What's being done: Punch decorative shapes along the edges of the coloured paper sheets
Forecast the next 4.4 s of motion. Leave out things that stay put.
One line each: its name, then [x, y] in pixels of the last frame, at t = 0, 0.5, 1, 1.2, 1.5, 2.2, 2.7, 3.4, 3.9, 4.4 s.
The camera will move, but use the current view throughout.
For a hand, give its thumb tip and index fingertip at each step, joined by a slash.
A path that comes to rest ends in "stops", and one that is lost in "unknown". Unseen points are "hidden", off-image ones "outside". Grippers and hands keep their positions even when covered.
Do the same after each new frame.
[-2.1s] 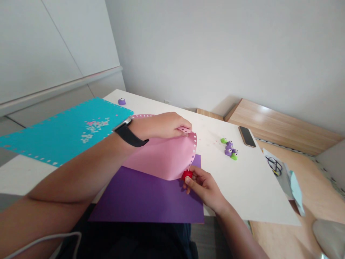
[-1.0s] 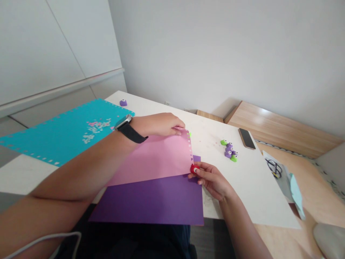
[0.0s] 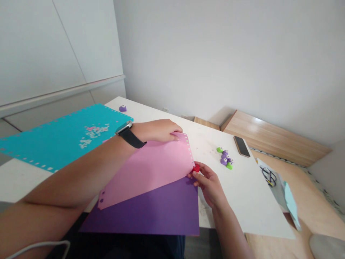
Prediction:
pink paper sheet: [151, 167] [149, 170] [147, 193] [146, 192] [148, 172] [153, 161] [146, 165] [148, 153] [152, 155] [155, 155]
red craft punch: [197, 168] [195, 167] [199, 164] [202, 163] [197, 165] [195, 172] [198, 167] [191, 150] stops
left hand: [179, 138]/[178, 140] [178, 142]/[180, 140] [165, 150]/[170, 144] [165, 149]/[168, 144] [172, 135]/[178, 137] [178, 133]/[180, 137] [170, 136]/[171, 140] [169, 130]/[172, 135] [172, 133]/[174, 137] [172, 133]/[172, 137]
right hand: [194, 172]/[194, 164] [192, 172]/[194, 163] [198, 164]/[201, 159] [200, 163]/[202, 159] [200, 165]/[198, 161] [194, 173]/[194, 167] [201, 165]/[199, 165] [191, 145]/[192, 146] [185, 160]/[182, 159] [181, 164]/[180, 166]

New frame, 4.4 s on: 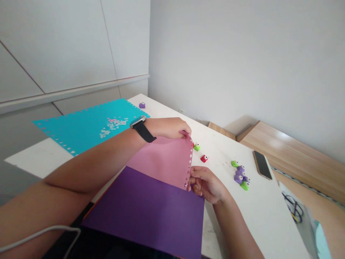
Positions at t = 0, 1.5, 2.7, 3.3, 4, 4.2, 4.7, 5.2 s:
pink paper sheet: [164, 158] [153, 145] [152, 147] [155, 147] [155, 150] [153, 150] [149, 156] [150, 158]
left hand: [185, 137]/[185, 141] [183, 170]/[190, 172] [185, 162]/[186, 165] [186, 170]/[191, 167] [187, 167]/[185, 172] [186, 167]/[185, 171] [185, 165]/[185, 170] [187, 172]/[188, 170]
right hand: [191, 174]/[189, 176] [190, 167]/[189, 171] [195, 163]/[191, 167] [189, 166]/[188, 169] [185, 169]/[186, 173] [184, 170]/[184, 174] [185, 168]/[186, 172] [211, 157]/[211, 160]

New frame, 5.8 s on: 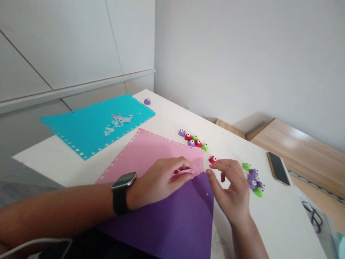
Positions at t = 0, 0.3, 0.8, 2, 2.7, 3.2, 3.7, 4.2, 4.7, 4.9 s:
pink paper sheet: [151, 158] [151, 158] [153, 158] [152, 156] [152, 158] [163, 175] [167, 181] [162, 185] stops
left hand: [192, 175]/[191, 173] [190, 175]/[193, 175] [193, 179]/[197, 181] [188, 173]/[192, 173] [189, 171]/[189, 173] [187, 146]/[188, 146] [199, 144]/[190, 145] unknown
right hand: [211, 172]/[211, 169] [197, 180]/[194, 176] [196, 182]/[194, 175] [197, 176]/[197, 179] [195, 177]/[193, 180] [195, 206]/[188, 210] [224, 171]/[222, 171] [213, 162]/[213, 157] [197, 144]/[208, 132] [189, 135]/[201, 128]

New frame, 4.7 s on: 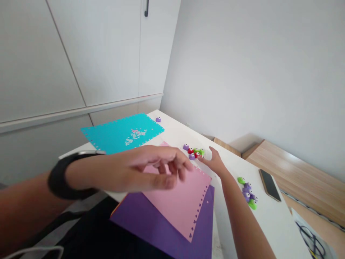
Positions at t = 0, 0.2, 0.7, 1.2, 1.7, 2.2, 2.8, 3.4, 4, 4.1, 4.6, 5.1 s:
pink paper sheet: [175, 193] [175, 193] [175, 193] [175, 193] [175, 193] [175, 193] [179, 191] [180, 183] [184, 183] stops
green craft punch: [252, 204] [252, 204] [252, 204] [252, 204] [252, 204] [252, 206] [245, 221] [238, 200] [235, 196] stops
left hand: outside/[158, 202] [161, 185]/[170, 153] [141, 210]/[159, 179] [151, 185]/[155, 161] [163, 165]/[167, 144] [199, 203]/[214, 173] [210, 176]/[206, 175] [202, 149]/[197, 150] [204, 150]/[197, 151] stops
right hand: [200, 157]/[208, 148] [193, 148]/[202, 144] [171, 136]/[178, 133] [213, 149]/[214, 147] [255, 195]/[255, 192] [253, 211]/[253, 206] [245, 229]/[249, 221] [240, 205]/[240, 199] [236, 201]/[238, 194] stops

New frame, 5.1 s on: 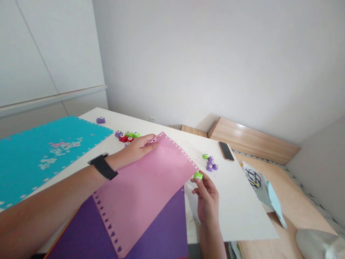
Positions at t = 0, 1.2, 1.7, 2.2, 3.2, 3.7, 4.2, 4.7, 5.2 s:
pink paper sheet: [143, 187] [140, 190] [138, 192] [138, 194] [129, 206] [129, 208] [128, 208] [125, 205] [123, 206]
green craft punch: [198, 176] [196, 178] [194, 179] [193, 180] [185, 180] [181, 181] [180, 181] [179, 178] [177, 179]
left hand: [160, 144]/[155, 147] [160, 146]/[158, 148] [161, 148]/[160, 150] [162, 150]/[162, 148] [185, 174]/[185, 174] [183, 172]/[182, 173] [183, 175]/[182, 176] [182, 171]/[182, 175] [174, 174]/[176, 169]
right hand: [198, 180]/[200, 172] [197, 181]/[197, 175] [195, 184]/[195, 178] [195, 183]/[193, 178] [184, 186]/[185, 177] [180, 186]/[182, 177] [179, 187]/[181, 177] [178, 183]/[178, 176] [177, 183]/[178, 177]

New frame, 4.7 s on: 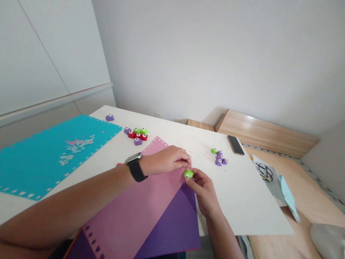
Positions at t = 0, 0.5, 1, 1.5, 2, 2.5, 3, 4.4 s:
green craft punch: [188, 173] [186, 174] [187, 175] [186, 176] [187, 175] [187, 175] [187, 173] [175, 147]
left hand: [191, 166]/[191, 170] [183, 169]/[184, 164] [186, 168]/[183, 169] [186, 168]/[183, 169] [187, 169]/[183, 170] [187, 170]/[183, 171] [186, 166]/[183, 167] [166, 158]/[166, 159]
right hand: [187, 178]/[187, 171] [186, 178]/[187, 171] [187, 179]/[188, 172] [187, 180]/[188, 172] [187, 179]/[188, 171] [187, 179]/[187, 172] [188, 178]/[189, 170] [215, 144]/[213, 143]

